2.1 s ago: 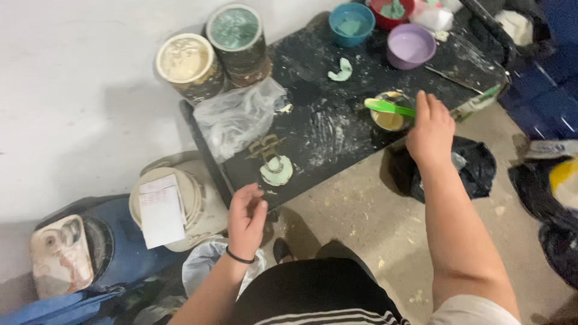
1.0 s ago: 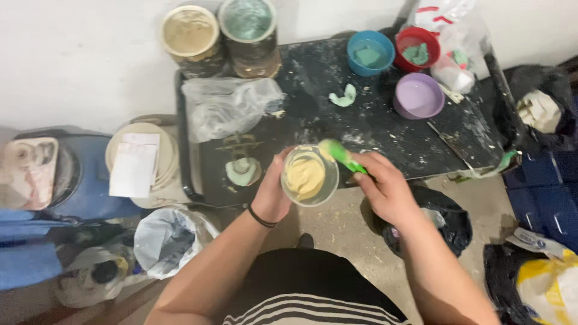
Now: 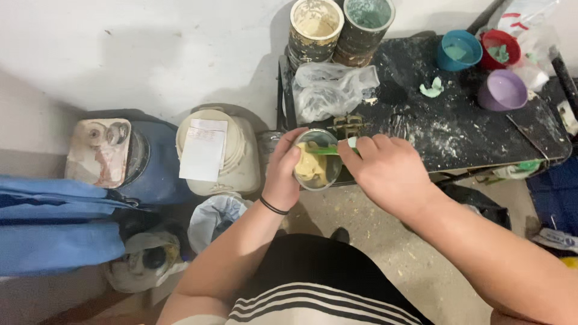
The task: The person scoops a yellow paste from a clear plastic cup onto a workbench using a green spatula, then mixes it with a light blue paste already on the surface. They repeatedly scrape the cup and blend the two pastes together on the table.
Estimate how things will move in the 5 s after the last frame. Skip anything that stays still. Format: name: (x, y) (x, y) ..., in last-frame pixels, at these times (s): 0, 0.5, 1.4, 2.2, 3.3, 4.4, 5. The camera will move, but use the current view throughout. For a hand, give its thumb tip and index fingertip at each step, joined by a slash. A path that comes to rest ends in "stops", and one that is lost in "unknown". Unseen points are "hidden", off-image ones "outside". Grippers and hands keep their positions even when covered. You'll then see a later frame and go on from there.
clear plastic cup: (316, 160) (311, 155) (332, 144) (310, 170) (320, 173) (336, 146) (317, 162)
green spatula: (332, 150) (324, 154) (340, 173) (375, 136) (378, 141) (355, 173) (373, 145)
left hand: (300, 148)/(306, 130) (294, 145)/(298, 125) (308, 136)/(312, 121) (281, 160)/(292, 152) (291, 162)/(305, 151) (316, 140)/(316, 128) (292, 150)/(303, 139)
right hand: (354, 152)/(345, 144) (349, 158)/(334, 151) (354, 182)/(348, 175) (385, 138)/(380, 131) (394, 144)/(390, 137) (365, 177)/(360, 168) (383, 149)/(378, 141)

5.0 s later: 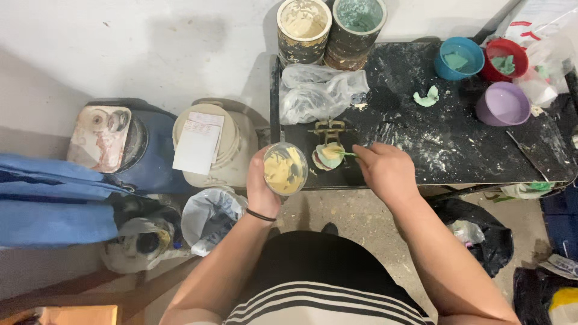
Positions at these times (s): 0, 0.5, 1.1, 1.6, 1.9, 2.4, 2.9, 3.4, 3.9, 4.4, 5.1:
clear plastic cup: (284, 169) (289, 174) (293, 173) (292, 174) (291, 176) (292, 176) (293, 176) (294, 177) (295, 177) (288, 175) (296, 166)
green spatula: (352, 154) (356, 154) (363, 153) (358, 144) (359, 148) (355, 152) (354, 150) (362, 152) (365, 147) (350, 153) (336, 163)
left hand: (259, 154)/(277, 143) (260, 161)/(276, 149) (265, 160)/(280, 149) (264, 160)/(279, 151) (262, 161)/(279, 152) (265, 161)/(282, 152) (264, 162)/(280, 153) (266, 162)/(282, 153) (267, 161)/(283, 153) (259, 162)/(275, 152) (276, 149)/(290, 138)
right hand: (361, 159)/(356, 151) (365, 160)/(361, 150) (384, 162)/(380, 154) (371, 148)/(367, 140) (371, 154)/(367, 146) (364, 156)/(362, 149) (363, 154)/(358, 147) (378, 160)/(374, 151) (380, 155)/(378, 146) (362, 153)/(358, 151) (363, 166)/(348, 158)

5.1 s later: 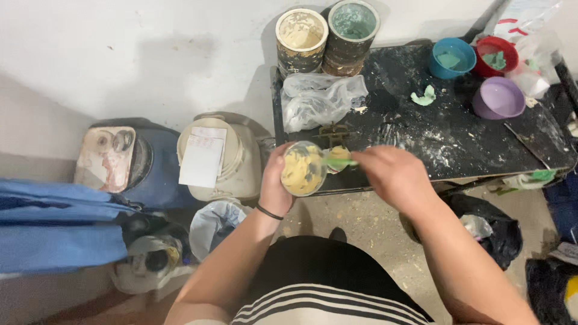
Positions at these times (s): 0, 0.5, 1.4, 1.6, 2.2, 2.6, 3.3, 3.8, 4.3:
clear plastic cup: (303, 169) (344, 177) (434, 146) (448, 138) (447, 135) (410, 114) (337, 133) (339, 130) (349, 124)
green spatula: (341, 162) (374, 163) (445, 152) (456, 150) (446, 148) (422, 150) (402, 92) (401, 90) (405, 96)
left hand: (282, 154)/(294, 143) (335, 180)/(345, 146) (427, 132)/(426, 115) (443, 126)/(439, 110) (451, 128)/(435, 112) (394, 108)/(388, 92) (313, 125)/(317, 115) (318, 121)/(319, 113) (330, 114)/(330, 106)
right hand: (367, 164)/(353, 157) (403, 173)/(388, 161) (476, 165)/(457, 153) (490, 163)/(472, 152) (456, 163)/(450, 151) (436, 154)/(416, 152) (410, 90)/(415, 93) (418, 88)/(408, 88) (423, 97)/(411, 95)

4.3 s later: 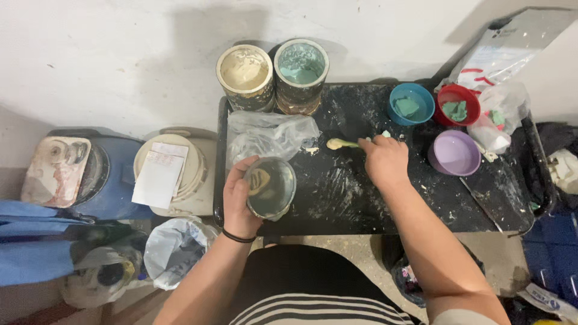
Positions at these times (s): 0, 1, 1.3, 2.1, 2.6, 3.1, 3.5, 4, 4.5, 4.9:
clear plastic cup: (269, 187) (322, 156) (317, 161) (308, 156) (275, 171) (279, 172) (284, 174) (287, 176) (287, 174) (324, 171)
green spatula: (354, 144) (339, 156) (373, 174) (325, 196) (352, 145) (359, 139) (363, 139) (360, 137) (358, 142) (343, 172)
left hand: (243, 179)/(255, 161) (301, 133)/(314, 137) (298, 138)/(310, 135) (301, 149)/(299, 130) (246, 155)/(262, 145) (247, 156)/(263, 145) (254, 155)/(269, 145) (256, 158)/(272, 148) (255, 154)/(271, 145) (300, 149)/(314, 142)
right hand: (372, 148)/(361, 144) (363, 166)/(344, 153) (402, 178)/(378, 169) (337, 207)/(323, 196) (360, 153)/(355, 143) (369, 149)/(365, 138) (374, 147)/(369, 136) (370, 147)/(365, 138) (370, 151)/(364, 142) (369, 181)/(348, 167)

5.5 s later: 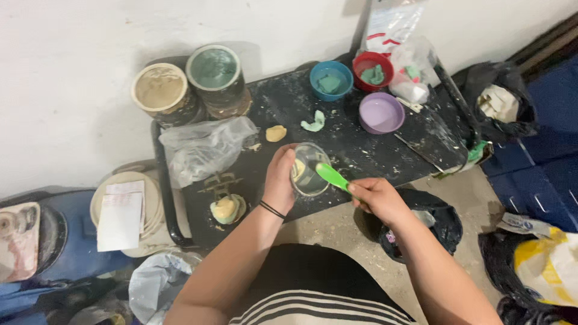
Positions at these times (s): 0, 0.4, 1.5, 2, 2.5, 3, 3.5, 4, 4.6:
clear plastic cup: (309, 170) (350, 167) (377, 160) stops
green spatula: (341, 181) (386, 178) (388, 151) stops
light green U-shaped dental cast: (314, 123) (314, 123) (314, 123) (314, 126) (308, 125) (275, 131) stops
crumpled clear plastic bag: (204, 147) (204, 147) (204, 147) (197, 143) (178, 154) (163, 141) (177, 141) stops
left hand: (294, 150)/(300, 147) (332, 154)/(336, 150) (331, 197)/(329, 180) (227, 161)/(235, 149) (210, 158)/(207, 152) (232, 143)/(226, 140) (257, 133)/(254, 132) (261, 130)/(255, 134) (265, 132)/(274, 122)
right hand: (353, 187)/(347, 190) (385, 186)/(377, 186) (328, 143)/(321, 135) (315, 116)/(325, 109) (315, 121)/(323, 119) (285, 128)/(290, 123) (284, 129)/(287, 125) (286, 130)/(287, 124) (398, 149)/(395, 135)

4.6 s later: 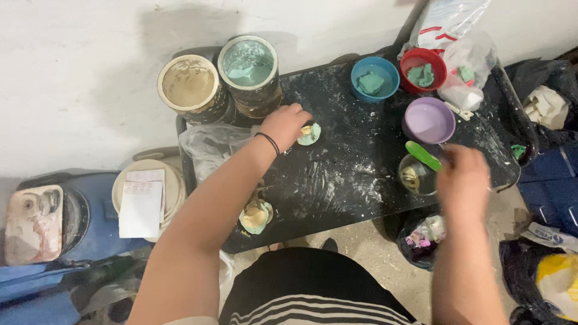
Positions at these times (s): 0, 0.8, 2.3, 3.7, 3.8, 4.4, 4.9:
green spatula: (430, 160) (406, 174) (320, 169) (342, 137) (342, 132) (324, 117) (317, 107)
left hand: (297, 132)/(307, 121) (303, 140)/(314, 121) (309, 134)/(316, 114) (307, 154)/(307, 159) (310, 166)/(308, 163) (313, 179)/(312, 163) (315, 180)/(314, 162)
right hand: (448, 164)/(447, 148) (415, 190)/(418, 179) (327, 183)/(329, 174) (355, 142)/(350, 134) (355, 136)/(350, 130) (341, 111)/(335, 111) (330, 99)/(321, 100)

